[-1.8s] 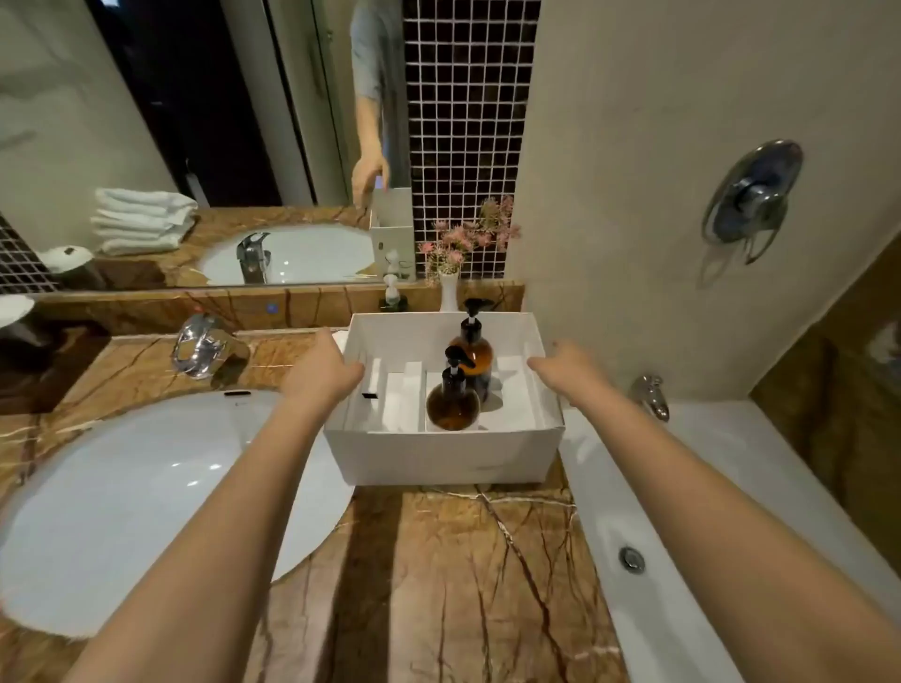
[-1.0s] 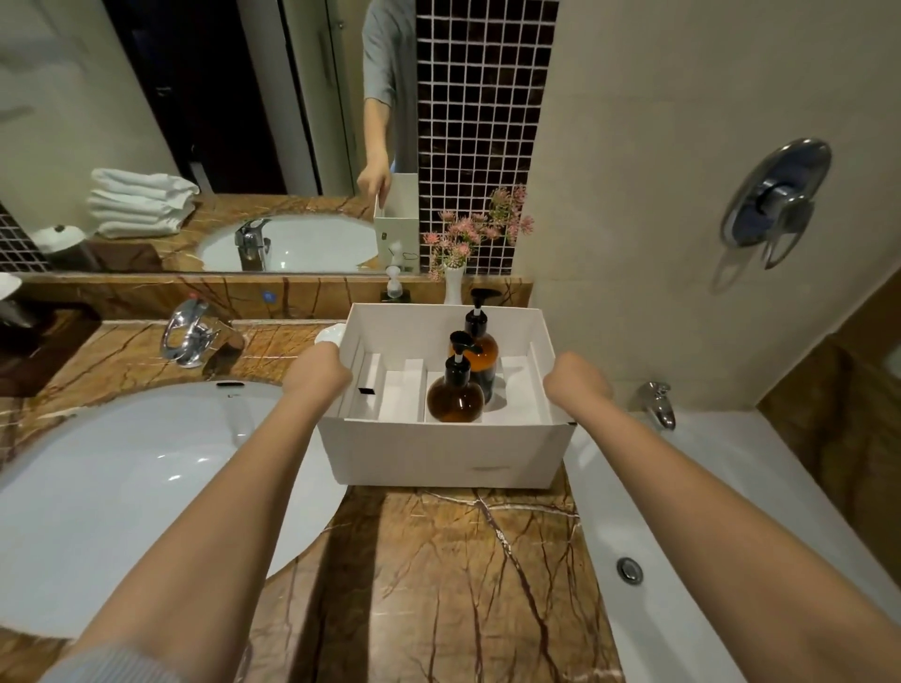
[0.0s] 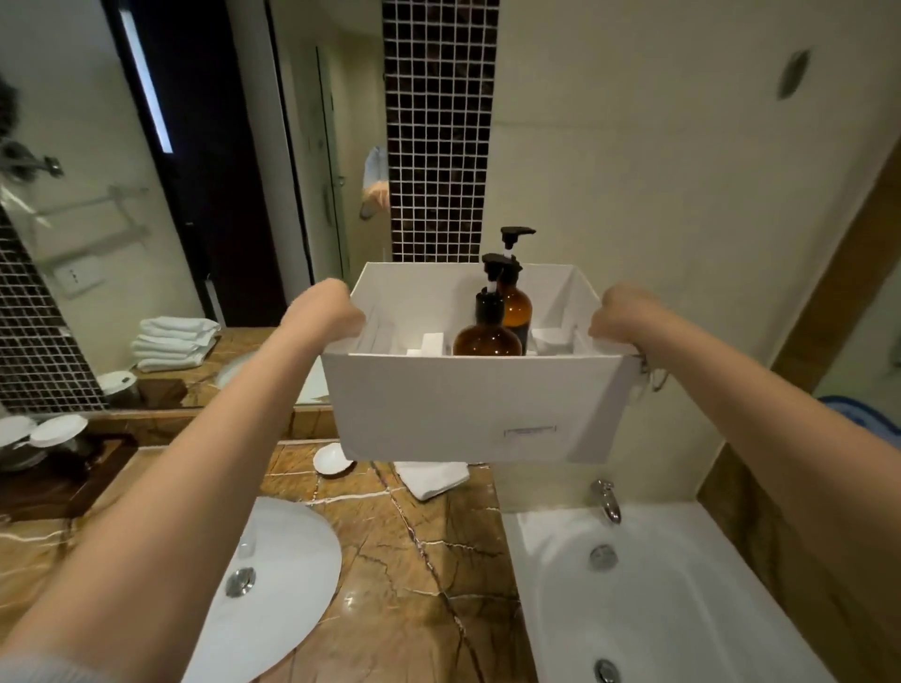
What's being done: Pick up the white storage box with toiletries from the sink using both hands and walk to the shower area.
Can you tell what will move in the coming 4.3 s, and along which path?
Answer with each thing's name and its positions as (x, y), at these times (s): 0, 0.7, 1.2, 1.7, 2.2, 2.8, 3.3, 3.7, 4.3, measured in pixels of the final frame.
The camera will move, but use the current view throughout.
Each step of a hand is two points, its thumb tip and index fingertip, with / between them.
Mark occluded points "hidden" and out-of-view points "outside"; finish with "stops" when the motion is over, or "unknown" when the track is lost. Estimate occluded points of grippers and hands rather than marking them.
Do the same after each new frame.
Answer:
white storage box: (476, 366) (673, 408) outside hidden hidden hidden hidden hidden hidden
left hand: (346, 325)/(346, 321) (537, 311)/(541, 294) outside unknown
right hand: (596, 326)/(598, 328) outside unknown

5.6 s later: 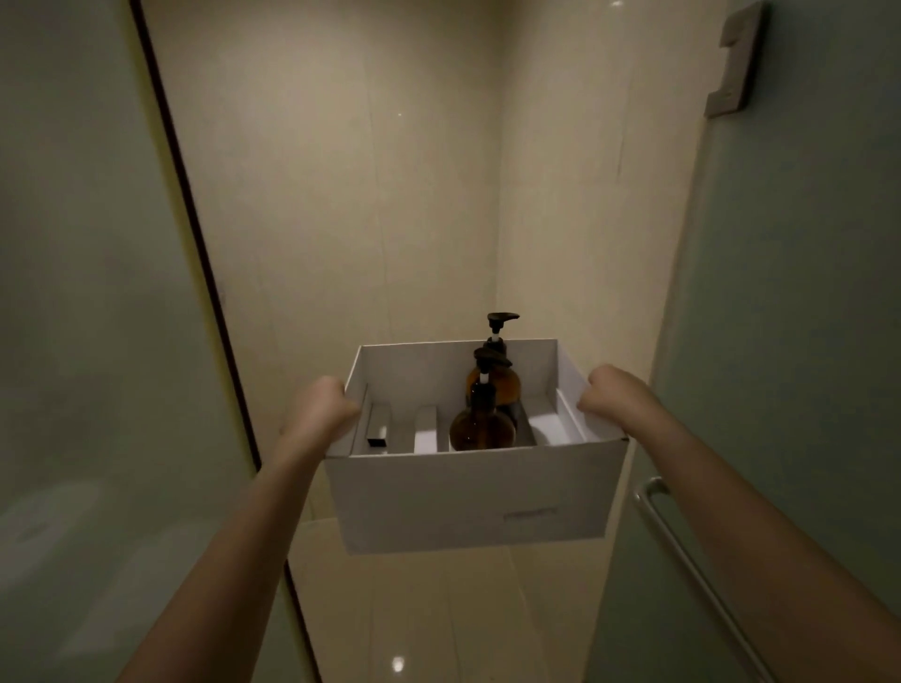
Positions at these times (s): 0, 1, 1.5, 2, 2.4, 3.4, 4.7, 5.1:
white storage box: (469, 448) (431, 330) (395, 302) (328, 305) (262, 309) (208, 324) (228, 469) (245, 527)
left hand: (340, 415)/(343, 420) (362, 313)/(362, 314) (334, 293)/(337, 293) (272, 302)/(275, 304) (206, 316)/(212, 314) (172, 331)/(170, 335) (207, 503)/(208, 507) (231, 566)/(231, 568)
right hand: (586, 399)/(592, 402) (492, 304)/(493, 308) (438, 274)/(438, 277) (361, 276)/(360, 280) (289, 276)/(288, 281) (212, 294)/(215, 297) (241, 437)/(242, 441) (256, 493)/(257, 496)

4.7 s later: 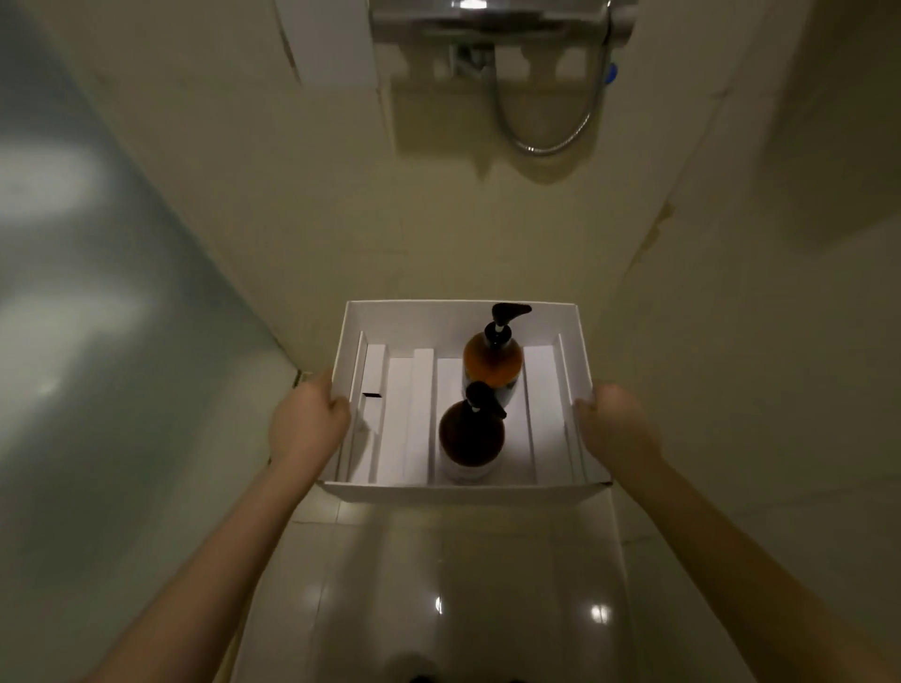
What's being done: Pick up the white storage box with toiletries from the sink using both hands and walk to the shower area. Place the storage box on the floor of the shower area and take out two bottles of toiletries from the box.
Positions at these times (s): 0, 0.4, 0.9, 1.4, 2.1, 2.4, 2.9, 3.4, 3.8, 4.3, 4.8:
white storage box: (465, 403) (460, 455) (452, 488) (455, 499) stops
amber pump bottle with black label: (493, 360) (493, 360) (493, 360) (493, 360) (493, 360) (493, 360) (472, 497) (463, 497) (458, 499) (419, 435) (410, 412)
amber pump bottle with white label: (472, 432) (472, 432) (472, 432) (472, 432) (472, 432) (463, 523) (470, 524) (473, 517) (474, 513) (494, 441) (492, 428)
left hand: (333, 397)/(329, 401) (374, 457)/(372, 459) (391, 491)/(388, 491) (398, 501)/(397, 502) (413, 491)/(394, 476) (468, 485)/(457, 455) (475, 494)/(475, 463) (464, 502)/(466, 473) (458, 502)/(448, 466) (428, 470)/(419, 430) (420, 450)/(412, 415)
right hand: (585, 396)/(590, 401) (540, 454)/(542, 456) (513, 491)/(514, 499) (509, 500)/(511, 506) (500, 506)/(513, 483) (450, 532)/(459, 494) (458, 532)/(459, 501) (468, 537)/(471, 498) (466, 518)/(478, 485) (482, 471)/(487, 436) (481, 451)/(486, 416)

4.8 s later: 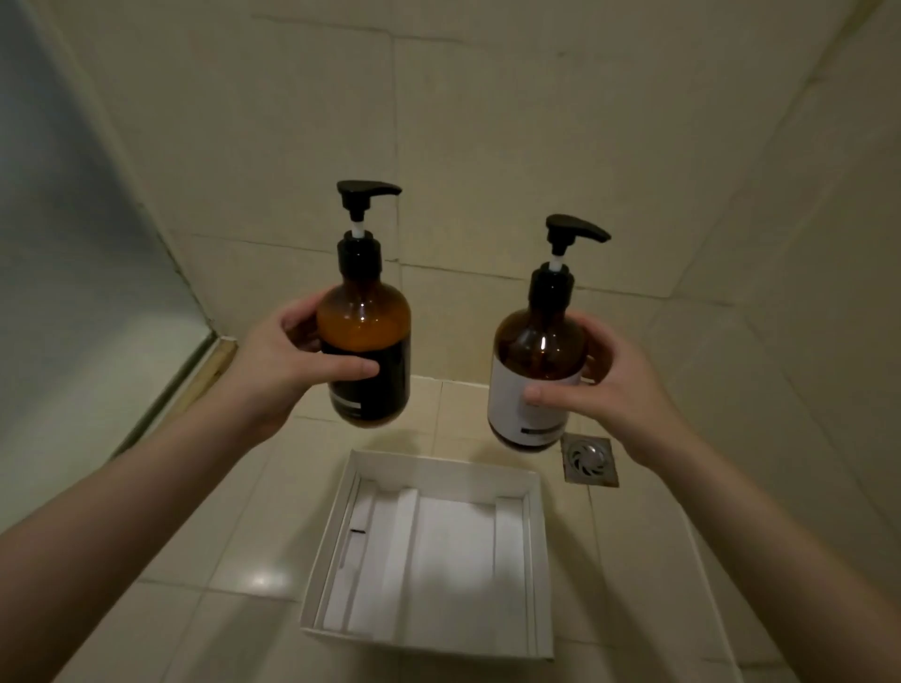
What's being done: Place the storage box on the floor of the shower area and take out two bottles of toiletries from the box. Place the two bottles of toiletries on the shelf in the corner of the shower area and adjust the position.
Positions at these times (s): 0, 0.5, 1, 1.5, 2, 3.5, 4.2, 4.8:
amber pump bottle with black label: (365, 338) outside hidden hidden hidden hidden hidden hidden
amber pump bottle with white label: (536, 369) outside hidden hidden hidden hidden hidden hidden
left hand: (369, 379)/(362, 300) outside unknown
right hand: (520, 394)/(534, 318) outside unknown

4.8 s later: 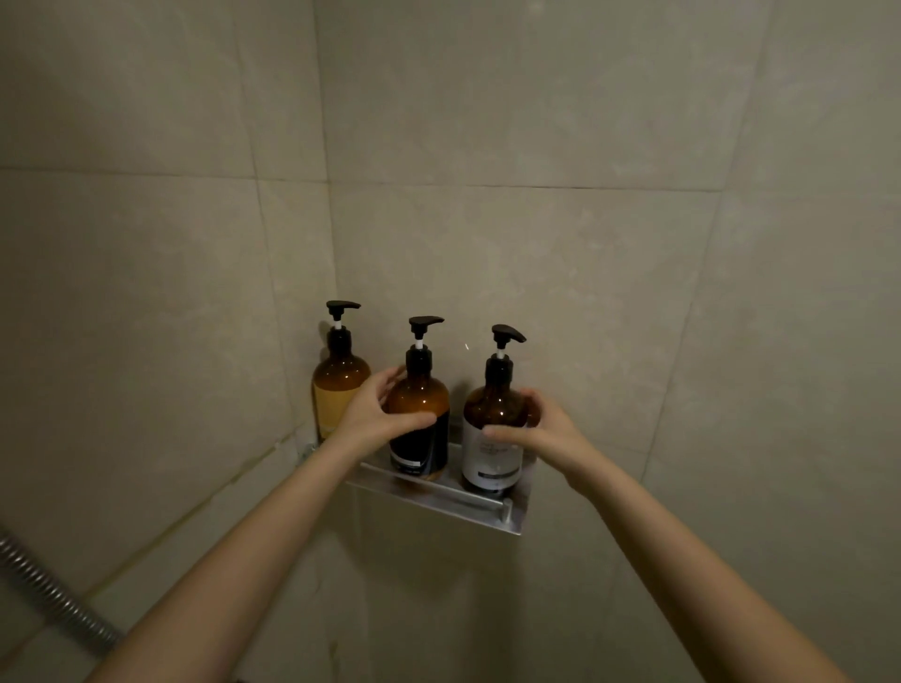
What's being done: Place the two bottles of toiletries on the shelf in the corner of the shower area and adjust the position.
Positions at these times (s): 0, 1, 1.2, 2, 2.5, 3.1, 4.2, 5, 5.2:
amber pump bottle with black label: (418, 418) (405, 433) (404, 431) (398, 432) (428, 422) stops
amber pump bottle with yellow label: (341, 390) (341, 390) (341, 390) (341, 390) (349, 393) (353, 399) (363, 402) stops
left hand: (431, 416)/(399, 365) (427, 386)/(403, 357) (422, 396)/(406, 363) (419, 388)/(404, 363) (362, 377)/(342, 363) (374, 376)/(344, 370) (375, 378)/(352, 357) stops
right hand: (481, 429)/(502, 393) (474, 409)/(504, 371) (481, 410)/(504, 372) (480, 413)/(505, 375) (482, 413)/(501, 376) stops

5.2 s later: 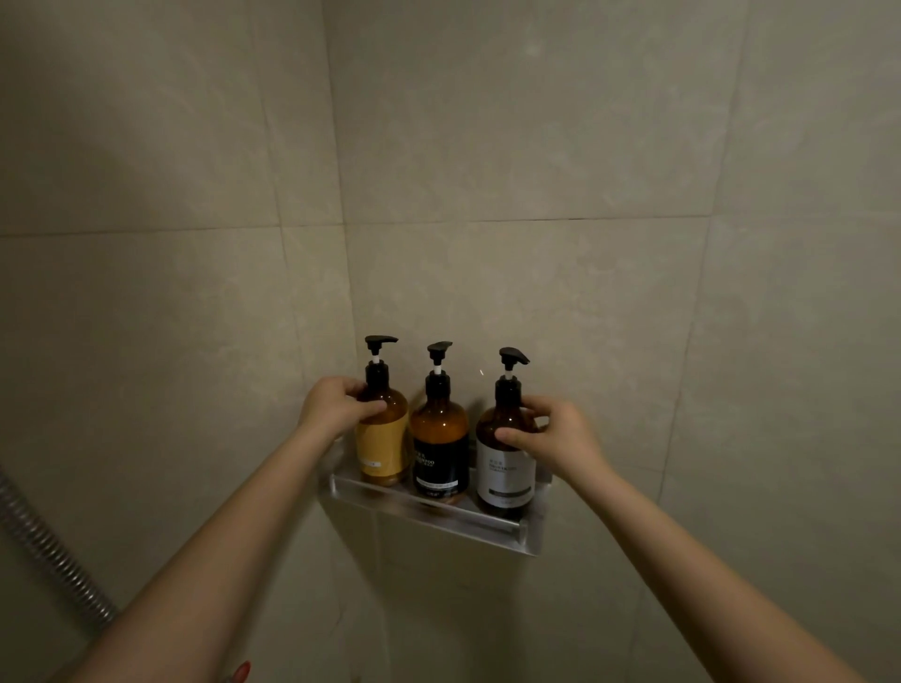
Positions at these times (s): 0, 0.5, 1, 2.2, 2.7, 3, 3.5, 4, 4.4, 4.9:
amber pump bottle with yellow label: (380, 428) (379, 429) (358, 409) stops
left hand: (384, 403)/(365, 386) (383, 405)/(360, 386) (470, 391)/(462, 361) (510, 424)/(499, 398) (435, 414)/(416, 390) (438, 420)/(422, 397) (437, 421)/(420, 394) (439, 421)/(422, 393) (439, 420)/(424, 392) (354, 392)/(347, 379)
right hand: (493, 430)/(504, 397) (492, 429)/(512, 400) (551, 349)/(539, 330) (502, 349)/(514, 355) (435, 322)/(463, 342) (424, 344)/(451, 346) (432, 327)/(433, 332) (429, 339)/(439, 341) (432, 339)/(441, 342) (384, 315)/(373, 315)

